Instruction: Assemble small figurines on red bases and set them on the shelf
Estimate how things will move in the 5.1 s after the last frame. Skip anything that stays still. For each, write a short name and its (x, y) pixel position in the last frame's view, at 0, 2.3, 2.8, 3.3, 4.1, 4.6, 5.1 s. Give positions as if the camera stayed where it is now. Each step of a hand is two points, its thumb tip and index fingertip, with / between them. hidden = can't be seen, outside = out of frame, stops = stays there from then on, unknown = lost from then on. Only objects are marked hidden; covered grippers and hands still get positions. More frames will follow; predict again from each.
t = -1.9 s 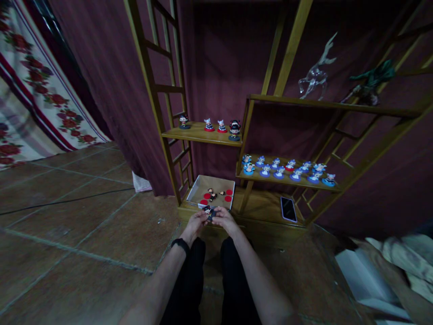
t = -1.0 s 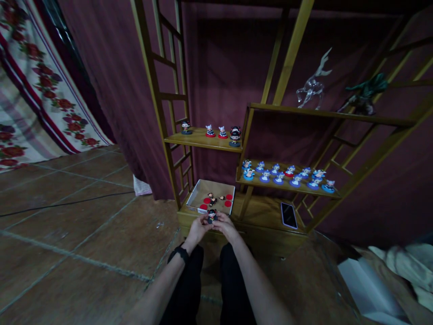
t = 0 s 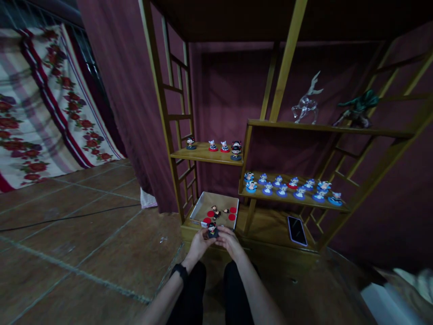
black-haired figurine on dark base: (212, 232) (184, 147) stops
left hand: (216, 239)/(214, 231) (191, 153)/(180, 146) (191, 153)/(179, 147) (188, 153)/(178, 145) (205, 217)/(208, 212) (201, 208)/(203, 204) unknown
right hand: (219, 233)/(218, 229) (227, 231)/(224, 229) (226, 231)/(224, 229) (225, 232)/(223, 230) (226, 229)/(225, 228) (225, 209)/(221, 206) (222, 206)/(222, 203)

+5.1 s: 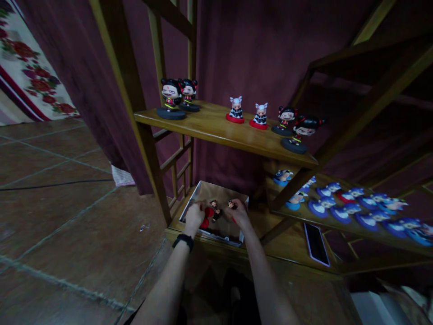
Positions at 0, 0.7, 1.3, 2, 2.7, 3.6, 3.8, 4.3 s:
small black-haired figurine: (231, 205) (230, 215) (228, 215) (227, 213) (228, 214) (227, 209) (226, 211) (229, 208)
round red base: (209, 212) (214, 213) (219, 215) (218, 212) (220, 213) (220, 213) (220, 215) (222, 209)

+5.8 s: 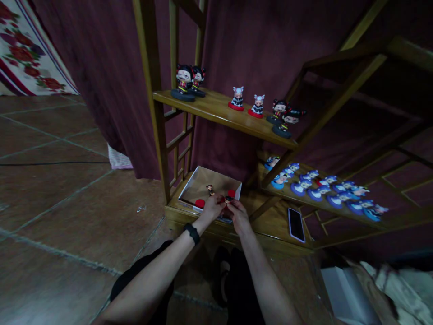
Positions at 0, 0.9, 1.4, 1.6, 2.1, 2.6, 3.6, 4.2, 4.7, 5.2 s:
left hand: (227, 203)/(226, 200) (224, 206)/(221, 205) (224, 203)/(221, 200) (224, 203)/(221, 200) (221, 200)/(219, 198) (220, 201)/(219, 198) (223, 198)/(221, 197) (217, 196)/(216, 195) (223, 198)/(221, 196) (222, 197)/(216, 197)
right hand: (229, 205)/(229, 200) (223, 206)/(223, 203) (226, 200)/(226, 197) (225, 201)/(225, 197) (226, 200)/(227, 195) (227, 198)/(225, 197) (227, 199)/(223, 198) (226, 200)/(224, 196) (225, 200)/(225, 197) (222, 199)/(220, 196)

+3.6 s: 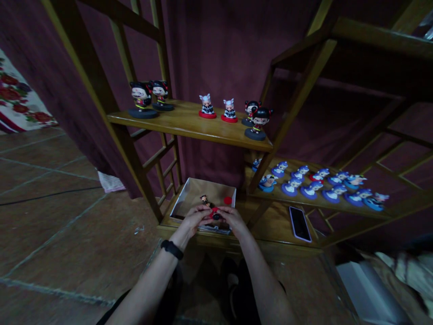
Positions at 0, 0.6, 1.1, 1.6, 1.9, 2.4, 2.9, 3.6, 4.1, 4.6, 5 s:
small black-haired figurine: (216, 216) (213, 209) (217, 209) (213, 206) (214, 208) (214, 208) (216, 219) (217, 250) (214, 247) (215, 243) (222, 245)
round red base: (214, 212) (210, 211) (214, 215) (212, 216) (213, 216) (213, 216) (215, 227) (216, 259) (214, 257) (215, 252) (217, 251)
left hand: (214, 211)/(212, 210) (208, 208)/(208, 208) (214, 211)/(213, 208) (213, 209)/(207, 210) (215, 211)/(211, 209) (214, 212)/(211, 210) (216, 228)/(213, 221) (221, 257)/(216, 254) (215, 254)/(211, 249) (218, 259)/(212, 244) (222, 260)/(220, 244)
right hand: (217, 211)/(215, 210) (217, 212)/(216, 208) (217, 211)/(217, 208) (213, 212)/(211, 209) (213, 211)/(211, 211) (214, 212)/(212, 209) (218, 226)/(215, 220) (214, 261)/(212, 250) (215, 259)/(215, 247) (221, 255)/(220, 242) (224, 255)/(223, 243)

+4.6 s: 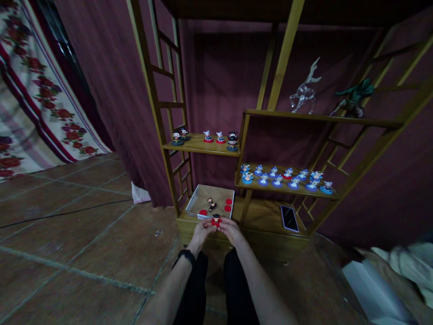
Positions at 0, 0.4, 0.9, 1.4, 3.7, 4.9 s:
right hand: (220, 224)/(219, 219) (221, 225)/(222, 221) (220, 228)/(221, 220) (219, 226)/(219, 222) (242, 211)/(241, 205) (215, 225)/(215, 220)

